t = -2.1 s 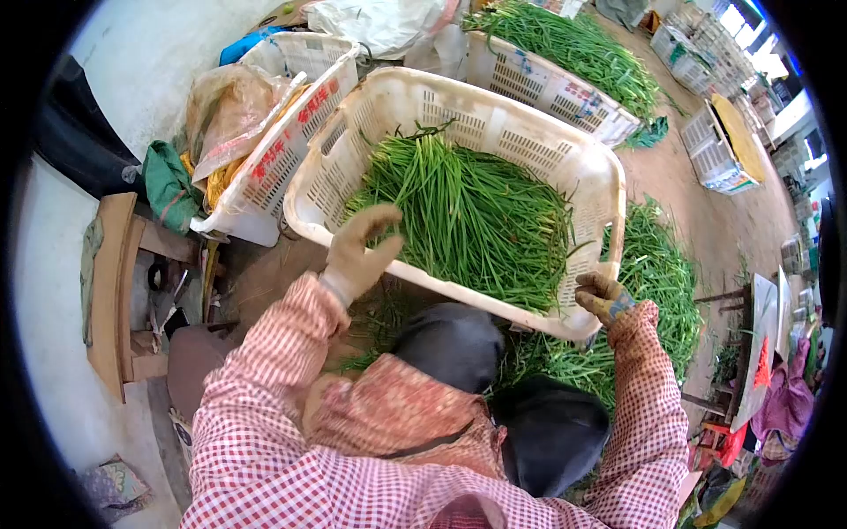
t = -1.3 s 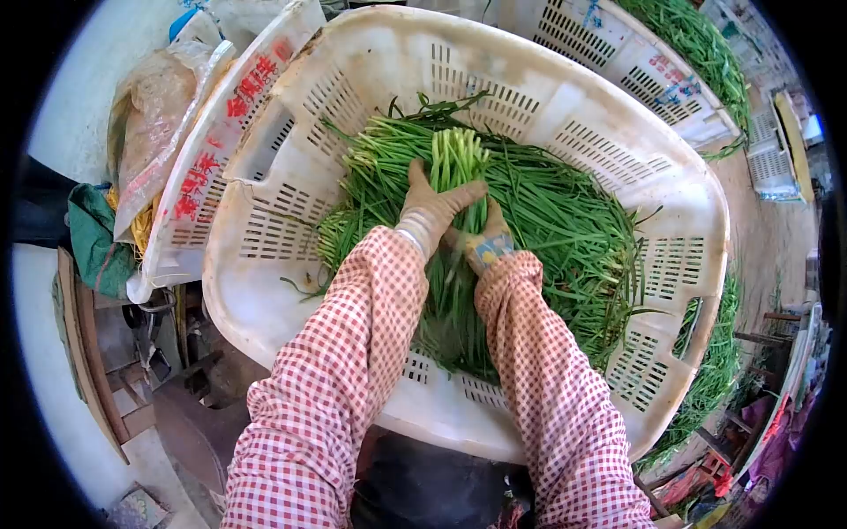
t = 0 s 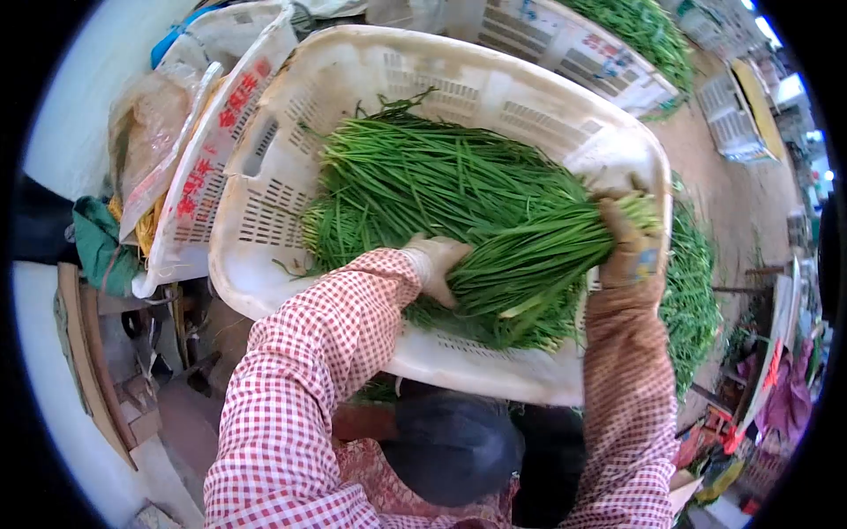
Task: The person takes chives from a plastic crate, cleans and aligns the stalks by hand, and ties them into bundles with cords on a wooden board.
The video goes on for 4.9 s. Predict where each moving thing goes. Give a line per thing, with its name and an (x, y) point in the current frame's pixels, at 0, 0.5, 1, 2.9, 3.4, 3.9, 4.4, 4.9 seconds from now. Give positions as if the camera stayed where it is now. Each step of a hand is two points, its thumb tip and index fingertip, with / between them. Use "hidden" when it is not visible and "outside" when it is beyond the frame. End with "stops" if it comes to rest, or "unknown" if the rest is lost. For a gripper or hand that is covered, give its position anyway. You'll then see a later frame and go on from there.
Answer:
bunch of green chives: (549, 251) (747, 485) hidden outside (696, 496) (725, 420) (720, 427) (646, 457)
left hand: (450, 302)/(471, 251) (459, 311)/(462, 264) outside (695, 519)/(704, 504) (735, 482)/(751, 451) (774, 414)/(780, 383) (749, 418)/(753, 407) (713, 472)/(724, 472)

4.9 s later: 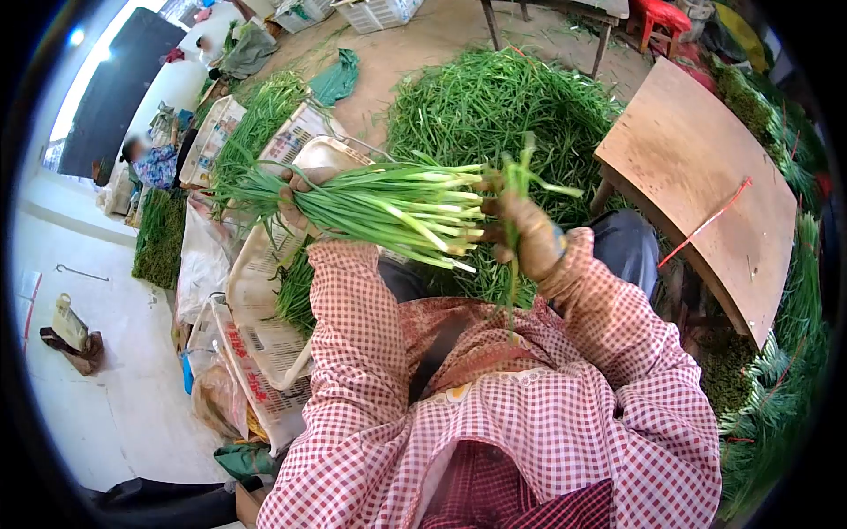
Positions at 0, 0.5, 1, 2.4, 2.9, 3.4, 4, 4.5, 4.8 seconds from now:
bunch of green chives: (364, 205) (341, 228) (327, 237) (294, 212) (287, 212) (374, 84) (542, 63) (700, 166) (695, 169)
left hand: (286, 194)/(291, 181) (265, 213)/(261, 196) (258, 229)/(252, 204) (282, 194)/(287, 187) (290, 203)/(301, 195) (342, 65)/(348, 52) (457, 213)/(467, 214) (431, 240)/(440, 240) (444, 243)/(449, 242)
right hand: (500, 184)/(482, 191) (500, 211)/(501, 190) (487, 206)/(485, 207) (409, 280)/(395, 209) (388, 297)/(371, 236) (514, 157)/(495, 94) (622, 67)/(620, 48) (753, 227)/(761, 194) (738, 268)/(755, 231)

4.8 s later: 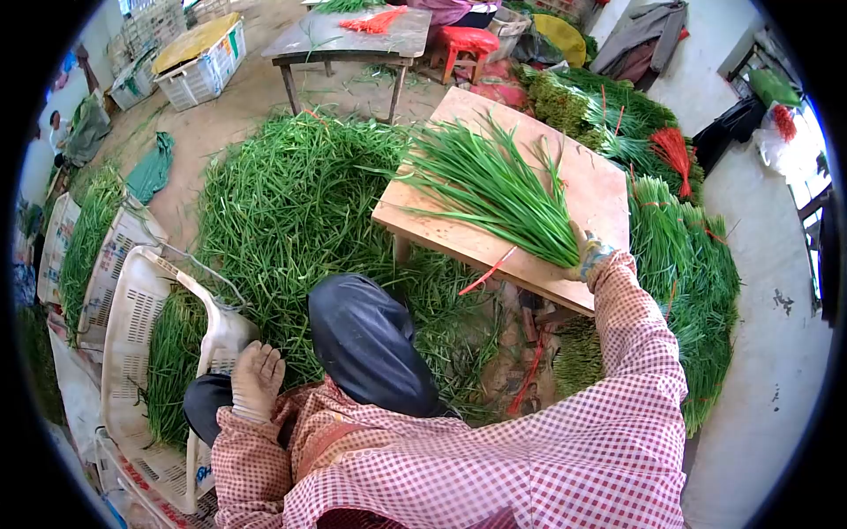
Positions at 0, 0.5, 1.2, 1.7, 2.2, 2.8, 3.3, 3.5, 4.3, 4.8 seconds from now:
bunch of green chives: (492, 192) (483, 193) (478, 198) (494, 207) (508, 211) (494, 203) (493, 201) (493, 200) (492, 198) (483, 198)
left hand: (251, 346)/(258, 341) (280, 346)/(285, 342) (288, 336)/(286, 330) (498, 180)/(501, 170) (506, 182)/(503, 181) (472, 179)/(462, 175) (475, 196)/(463, 193) (471, 204)/(456, 195) (488, 222)/(483, 210) (396, 156)/(394, 141)
right hand: (565, 267)/(575, 225) (548, 265)/(552, 225) (546, 257)/(556, 214) (533, 263)/(544, 229) stops

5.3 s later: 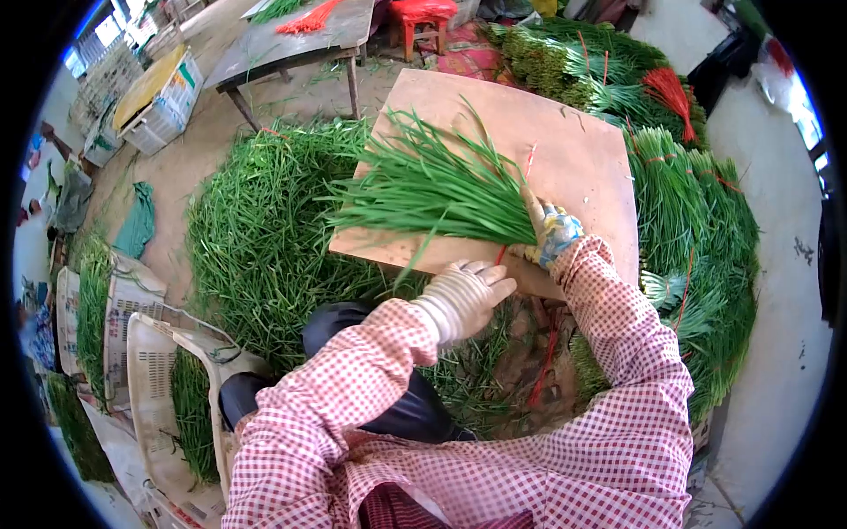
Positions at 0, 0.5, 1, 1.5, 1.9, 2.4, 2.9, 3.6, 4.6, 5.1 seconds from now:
bunch of green chives: (443, 192) (449, 175) hidden hidden hidden hidden hidden hidden hidden hidden
bunch of green chives: hidden hidden hidden (193, 462) (200, 462) (211, 464) (199, 466) (189, 456) (200, 473) (199, 476)
left hand: (490, 309)/(510, 280) (481, 335)/(495, 311) (270, 509)/(248, 500) (185, 478)/(196, 476) (224, 486)/(237, 483) (229, 484)/(234, 474) (209, 491)/(227, 485) (204, 487)/(203, 477) (194, 474)/(201, 466) (199, 478)/(200, 473)
right hand: (519, 252)/(524, 187) (526, 223)/(538, 172) (214, 330)/(206, 291) (202, 394)/(198, 380) (197, 453)/(173, 446) (220, 457)/(196, 452) (204, 448)/(189, 440) (198, 445)/(183, 436) (182, 474)/(181, 458) (210, 479)/(188, 474)

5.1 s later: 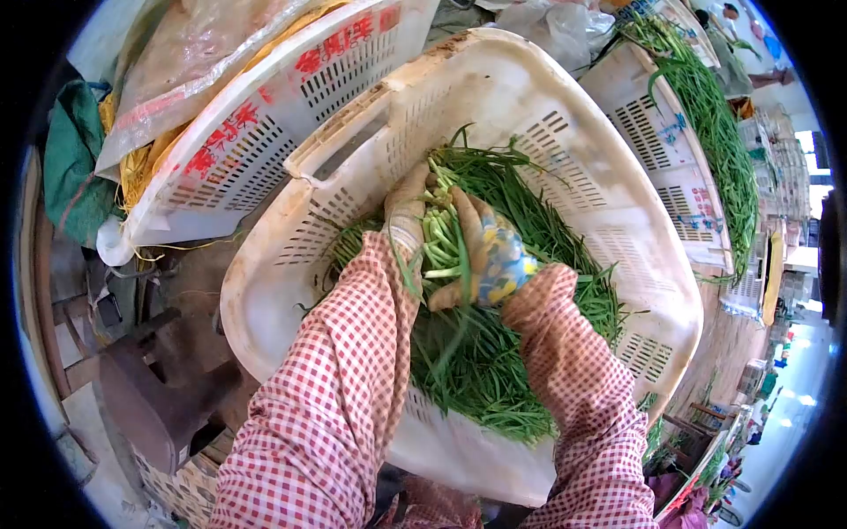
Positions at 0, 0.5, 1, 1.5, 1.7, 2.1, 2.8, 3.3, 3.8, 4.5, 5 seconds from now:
bunch of green chives: (453, 264) (500, 259) (553, 279) (558, 267) (526, 250) (575, 277) (588, 346) (665, 365) outside hidden hidden
left hand: (422, 163)/(432, 174) (496, 163)/(489, 171) (463, 151)/(458, 153) (529, 285)/(520, 197) (520, 278)/(491, 196) (530, 227)/(562, 229) (551, 266)/(547, 239) (481, 206)/(435, 189) (619, 528)/(600, 471) outside outside
right hand: (434, 298)/(460, 187) (520, 201)/(509, 173) (548, 272)/(566, 233) (544, 255)/(564, 197) (517, 249)/(551, 172) (547, 283)/(616, 208) (606, 300)/(631, 276) (713, 349)/(725, 310) unknown

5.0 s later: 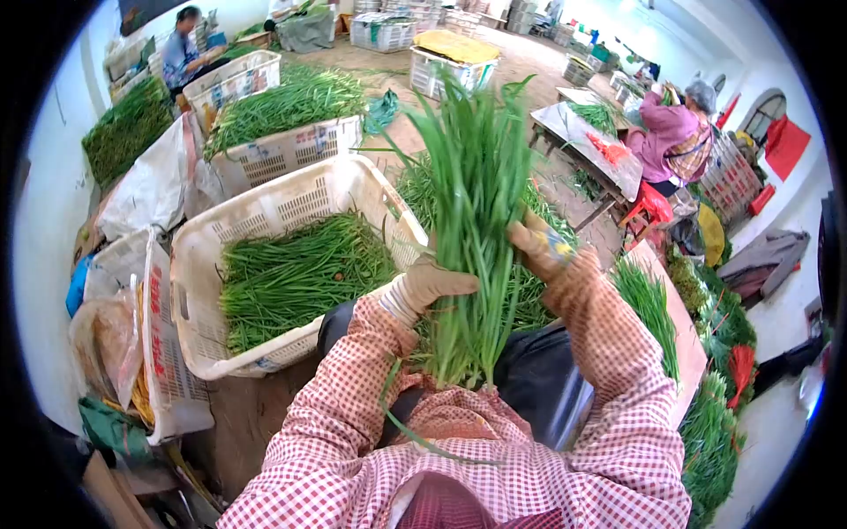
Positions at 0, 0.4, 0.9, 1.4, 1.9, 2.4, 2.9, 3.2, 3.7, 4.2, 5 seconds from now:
bunch of green chives: (474, 225) (541, 190) (518, 191) (479, 217) (474, 205) (468, 195) (480, 194) (479, 177) (460, 214) (452, 200) (434, 270)
left hand: (475, 281)/(478, 236) (473, 289)/(477, 222) (529, 266)/(523, 221) (496, 203)/(494, 194) (479, 177)/(480, 176) (458, 157)/(459, 153) (478, 160)/(477, 155) (452, 137)/(456, 134) (425, 182)/(439, 177) (412, 170)/(426, 162) (392, 222)/(396, 193)
right hand: (511, 230)/(495, 195) (541, 181)/(520, 171) (527, 199)/(524, 169) (502, 257)/(477, 289) (527, 283)/(521, 276) (547, 267)/(541, 255) (541, 255)/(536, 246) (542, 273)/(552, 248) (534, 257)/(540, 238) (506, 268)/(520, 238) (556, 269)/(544, 267)

